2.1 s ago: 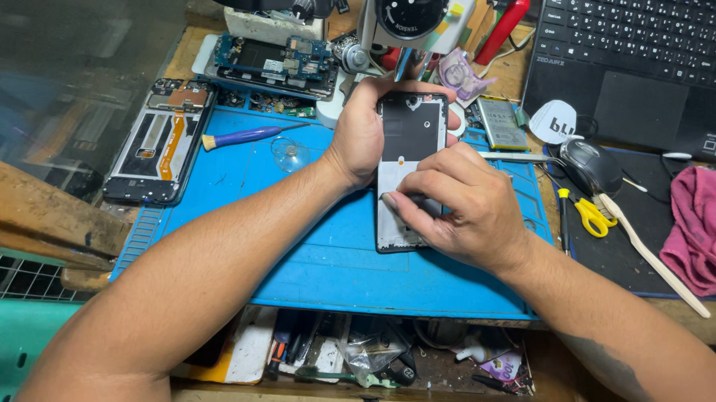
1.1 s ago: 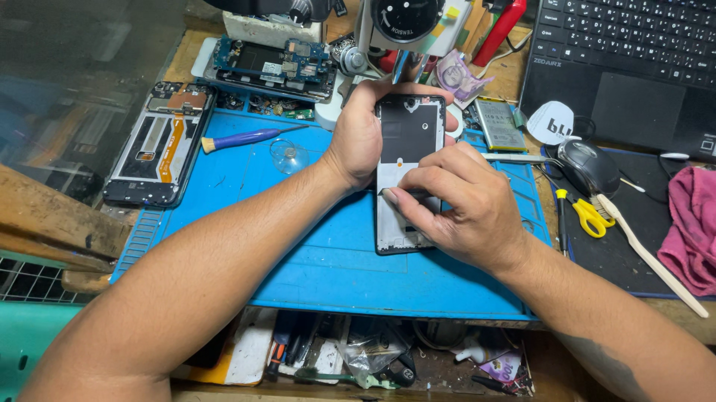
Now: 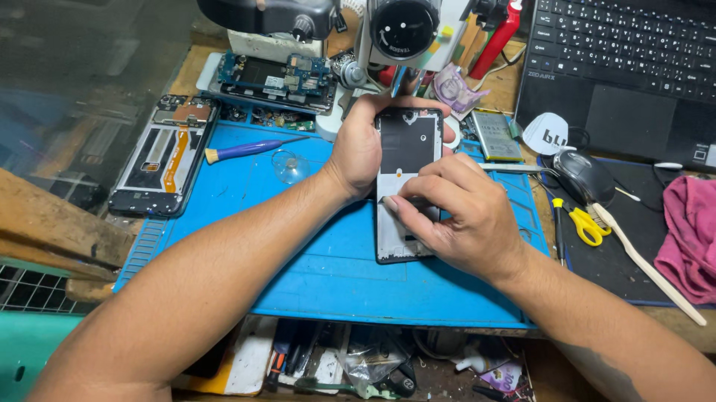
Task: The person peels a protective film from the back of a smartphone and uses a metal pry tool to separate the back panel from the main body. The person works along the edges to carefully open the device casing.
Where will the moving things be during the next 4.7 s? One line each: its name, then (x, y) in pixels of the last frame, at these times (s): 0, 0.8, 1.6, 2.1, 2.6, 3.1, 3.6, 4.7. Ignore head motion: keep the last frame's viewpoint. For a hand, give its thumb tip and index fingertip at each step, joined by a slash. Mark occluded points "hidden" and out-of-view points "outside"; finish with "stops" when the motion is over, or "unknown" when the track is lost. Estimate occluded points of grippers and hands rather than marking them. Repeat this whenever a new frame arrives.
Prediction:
black and silver smartphone frame panel: (406, 178) (409, 179) (408, 197) (414, 193) (415, 200) (432, 206) (472, 185) (461, 210)
metal pry tool: (384, 200) (385, 203) (390, 176) (429, 174) (467, 173) (507, 171) (516, 152) (492, 168)
left hand: (382, 89)/(443, 110) (385, 90)/(445, 111) (388, 91)/(448, 113) (393, 100)/(446, 114) (388, 105)/(440, 113) (375, 93)/(453, 110) (431, 103)/(465, 91) (395, 247)/(411, 165)
right hand: (393, 204)/(408, 195) (392, 207)/(405, 199) (397, 184)/(404, 171) (421, 121)/(426, 103) (418, 118)/(425, 105) (474, 206)/(479, 161) (497, 174)/(482, 169) (473, 186)/(471, 177)

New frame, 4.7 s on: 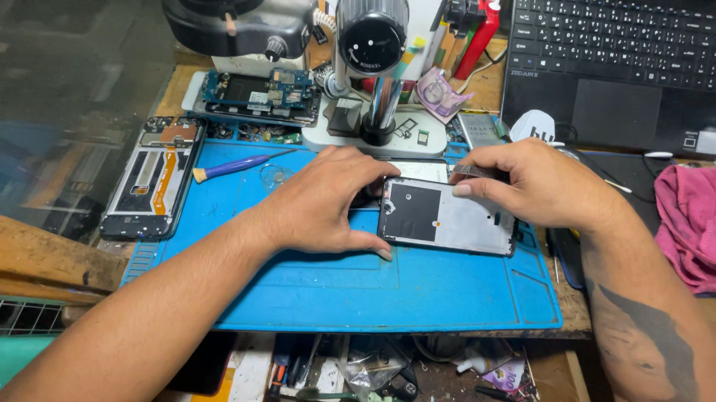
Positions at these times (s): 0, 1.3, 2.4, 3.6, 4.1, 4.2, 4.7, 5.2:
black and silver smartphone frame panel: (447, 217) (433, 201) stops
left hand: (384, 258)/(394, 175) (387, 208)/(386, 185) stops
right hand: (458, 191)/(456, 182) (394, 232)/(395, 215) (383, 233)/(386, 220) (383, 238)/(384, 224) (382, 237)/(383, 224) (383, 238)/(382, 225) (385, 248)/(380, 234) (384, 238)/(383, 225)

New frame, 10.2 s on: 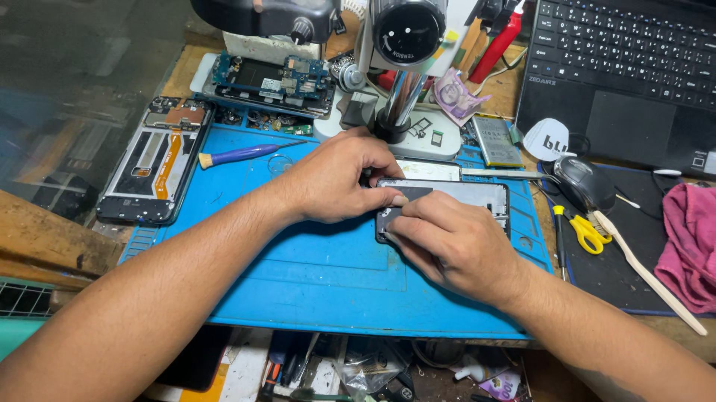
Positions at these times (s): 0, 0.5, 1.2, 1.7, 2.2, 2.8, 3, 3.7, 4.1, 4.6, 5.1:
black and silver smartphone frame panel: (442, 199) (442, 201) (440, 200) (439, 201) (435, 215) (441, 203) (440, 202) (440, 202) (438, 214) stops
right hand: (394, 244)/(392, 227) (398, 247)/(394, 230) (396, 239)/(392, 221) (392, 239)/(389, 222) (450, 221)/(435, 205) (402, 249)/(400, 232) (402, 242)/(402, 227) (396, 249)/(391, 235) (512, 208)/(486, 184) (415, 346)/(390, 332) (419, 261)/(437, 185)

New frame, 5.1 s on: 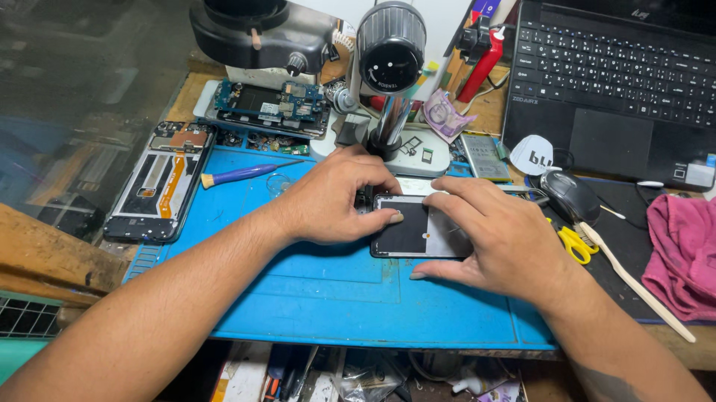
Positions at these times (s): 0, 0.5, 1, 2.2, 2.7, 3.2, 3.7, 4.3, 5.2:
black and silver smartphone frame panel: (436, 227) (437, 226) (438, 224) (443, 219) (449, 205) (369, 225) (339, 262) (365, 240) (355, 237)
metal pry tool: hidden hidden hidden hidden hidden (460, 252) (450, 243) (439, 233) (506, 188)
left hand: (393, 220)/(391, 197) (373, 264)/(390, 190) (374, 260)/(379, 191) (383, 250)/(396, 170) (410, 223)/(409, 227) (373, 166)/(358, 186) (381, 216)/(367, 224) (377, 290)/(372, 212) (372, 275)/(388, 199)
right hand: (418, 273)/(433, 199) (418, 260)/(436, 200) (455, 213)/(449, 189) (414, 246)/(447, 189) (422, 229)/(473, 176) (416, 261)/(434, 218) (406, 275)/(406, 200) (408, 279)/(412, 204) (474, 227)/(441, 214)

